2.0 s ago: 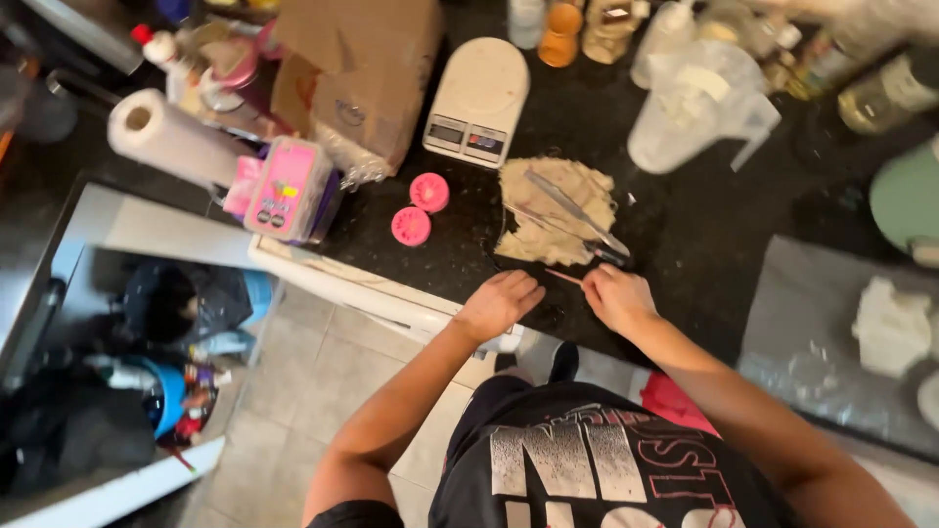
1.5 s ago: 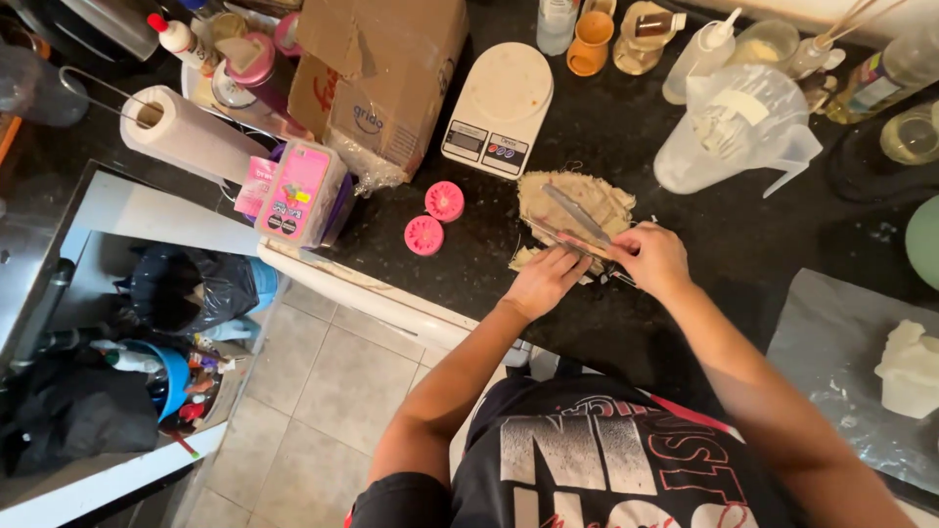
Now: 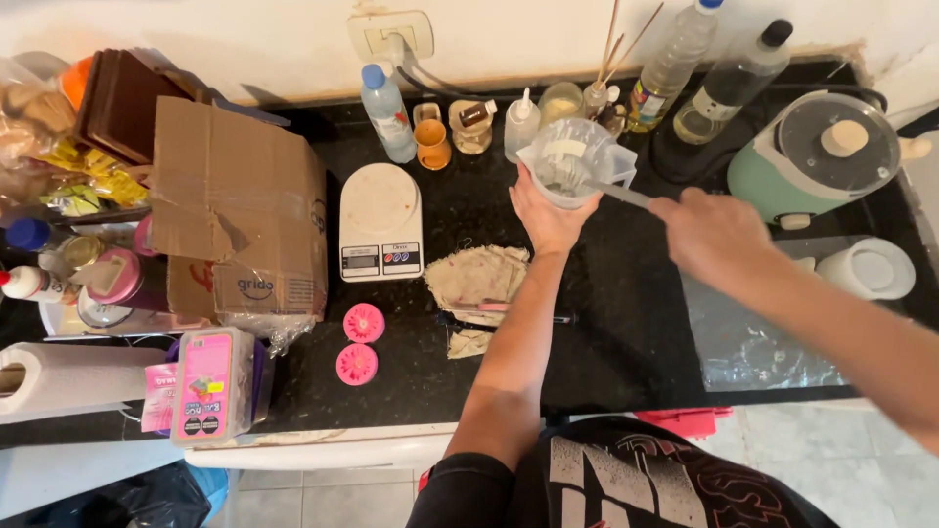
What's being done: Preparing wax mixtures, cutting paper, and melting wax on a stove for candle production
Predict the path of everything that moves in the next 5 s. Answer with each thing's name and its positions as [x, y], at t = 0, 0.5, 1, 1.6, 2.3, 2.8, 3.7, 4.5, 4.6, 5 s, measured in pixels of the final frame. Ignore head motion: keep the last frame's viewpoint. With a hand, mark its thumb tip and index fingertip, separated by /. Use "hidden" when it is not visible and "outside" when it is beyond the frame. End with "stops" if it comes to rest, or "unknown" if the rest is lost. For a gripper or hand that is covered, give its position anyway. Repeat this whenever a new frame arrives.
metal table knife: [631, 197] [620, 195] [674, 224] [632, 206] [679, 231] [613, 209] [643, 204] [678, 231] [669, 223] [664, 194]
clear plastic measuring jug: [569, 161] [568, 170] stops
left hand: [599, 193]/[519, 162] [600, 205]/[522, 171] stops
right hand: [676, 226]/[652, 207] [647, 206]/[629, 197] [705, 232]/[685, 238] [654, 237]/[641, 227] [734, 271]/[693, 228] [639, 226]/[626, 214] [682, 237]/[660, 214] [731, 259]/[696, 242] [718, 244]/[684, 230] [710, 220]/[680, 202]

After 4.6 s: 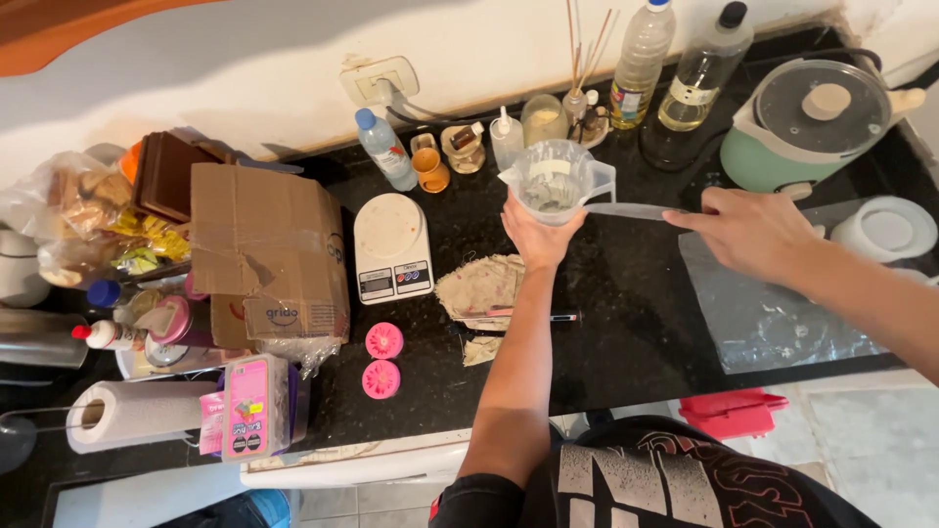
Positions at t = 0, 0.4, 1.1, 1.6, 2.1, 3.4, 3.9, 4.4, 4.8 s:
metal table knife: [653, 213] [638, 186] [664, 213] [706, 273] [637, 288] [648, 275] stops
paper towel roll on wire holder: [132, 414] [132, 414] [132, 414] [132, 414] [132, 414] [132, 414] [125, 429] outside outside
left hand: [582, 213]/[509, 184] [584, 211]/[509, 185] [583, 210]/[510, 186] [592, 212]/[507, 190] [556, 355]/[515, 326] [156, 450]/[112, 466] [25, 424]/[58, 415] outside outside
right hand: [703, 227]/[667, 218] [684, 204]/[653, 192] [684, 224]/[664, 206] [733, 294]/[727, 290] [650, 307]/[656, 299] [549, 345]/[539, 324] [544, 388]/[532, 370] [472, 444]/[442, 417] outside

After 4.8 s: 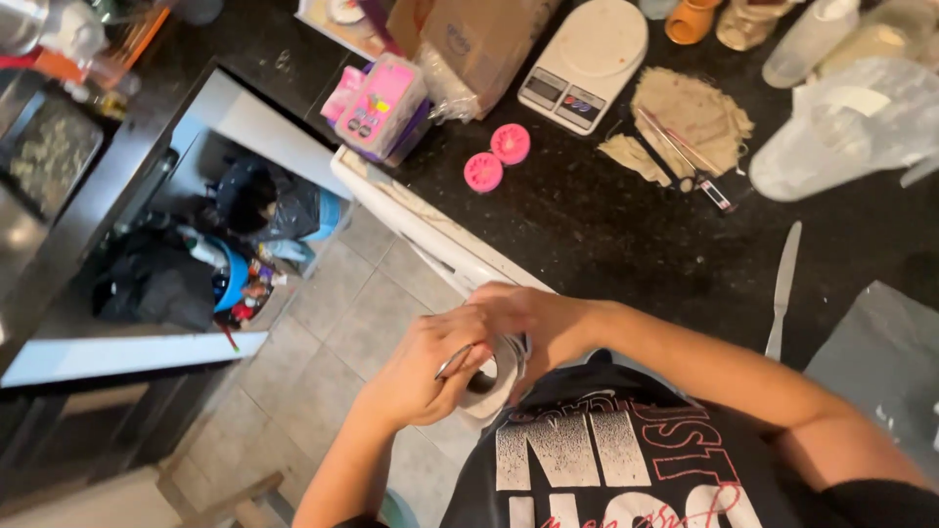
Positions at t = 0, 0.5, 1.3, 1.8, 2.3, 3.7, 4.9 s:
paper towel roll on wire holder: [491, 374] [487, 358] [514, 291] [510, 310] [469, 369] [270, 28] [294, 39]
white paper towel sheet: hidden hidden [532, 365] [422, 239] [503, 296] [686, 274] [585, 223]
left hand: [485, 348]/[473, 363] [476, 329]/[474, 349] [495, 229]/[513, 227] [496, 255]/[500, 289] [405, 231]/[442, 291] outside [549, 255]/[553, 234]
right hand: [506, 398]/[473, 336] [495, 373]/[495, 326] [553, 386]/[562, 391] [482, 419]/[457, 417] [529, 343]/[456, 289] [715, 293]/[717, 301] [630, 288]/[657, 259]

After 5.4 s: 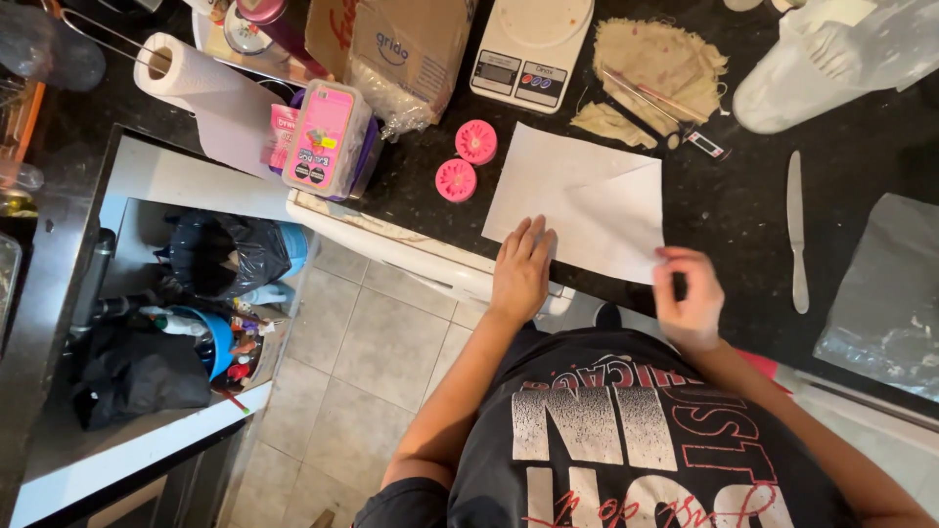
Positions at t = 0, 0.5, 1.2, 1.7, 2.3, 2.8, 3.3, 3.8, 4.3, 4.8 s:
white paper towel sheet: [580, 202] [565, 194] stops
digital probe thermometer: [700, 139] [700, 139] [699, 142] [660, 133] [705, 240] [709, 264] [738, 262] [737, 275] stops
black scissors: [643, 120] [643, 120] [643, 120] [644, 126] [680, 243] [684, 256] stops
pink-stained wooden stick: [672, 103] [672, 103] [672, 103] [672, 103] [672, 103] [672, 103] [672, 103] [684, 99] [756, 243] [756, 243]
left hand: [549, 257]/[553, 233] [548, 268]/[548, 246] [603, 251]/[618, 217] stops
right hand: [653, 270]/[660, 273] [519, 229]/[534, 224] [699, 152]/[709, 135] [651, 143]/[674, 130] [680, 240]/[707, 251] [685, 268]/[705, 271] [726, 271]/[748, 254] [708, 122]/[705, 122] [743, 227]/[755, 215] [636, 113]/[643, 85]

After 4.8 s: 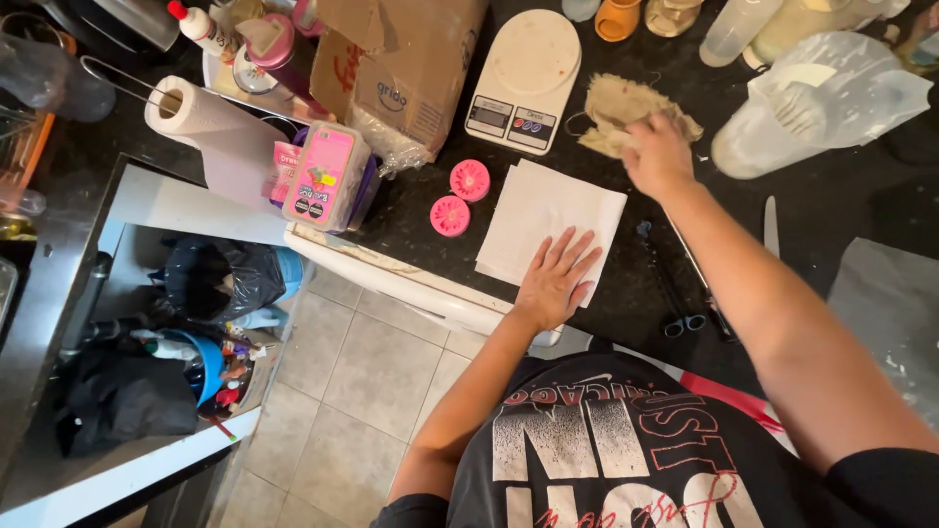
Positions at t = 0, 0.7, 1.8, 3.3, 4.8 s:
clear plastic measuring jug: [814, 103] [814, 103] [778, 178] [788, 187] hidden
frayed beige rag: [634, 114] [718, 196] [749, 273] [749, 273] hidden
left hand: [592, 284]/[603, 248] [592, 284]/[603, 248] [594, 318]/[590, 281] [596, 311]/[599, 277] outside/[452, 516]
right hand: [620, 152]/[626, 127] [725, 228]/[768, 202] [767, 152]/[909, 118] [778, 175]/[883, 119] [570, 298]/[580, 286]

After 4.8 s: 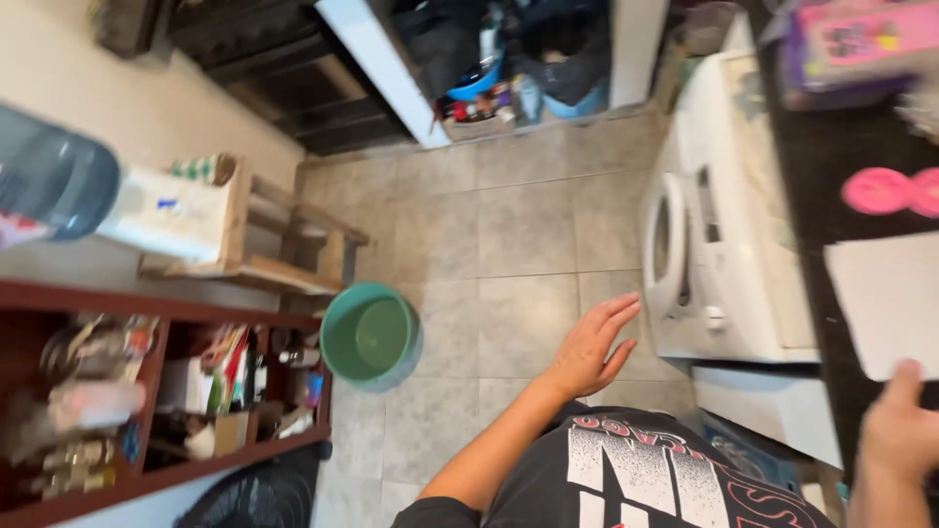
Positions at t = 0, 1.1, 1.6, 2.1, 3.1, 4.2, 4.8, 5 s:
left hand: [631, 342]/[637, 308] [331, 193]/[327, 178] [251, 95]/[257, 96] [273, 36]/[282, 41] [277, 60]/[281, 59] [274, 66]/[280, 68] stops
right hand: [882, 349]/[903, 356] [448, 150]/[449, 147] [307, 78]/[305, 78] [284, 27]/[288, 29] outside outside outside outside

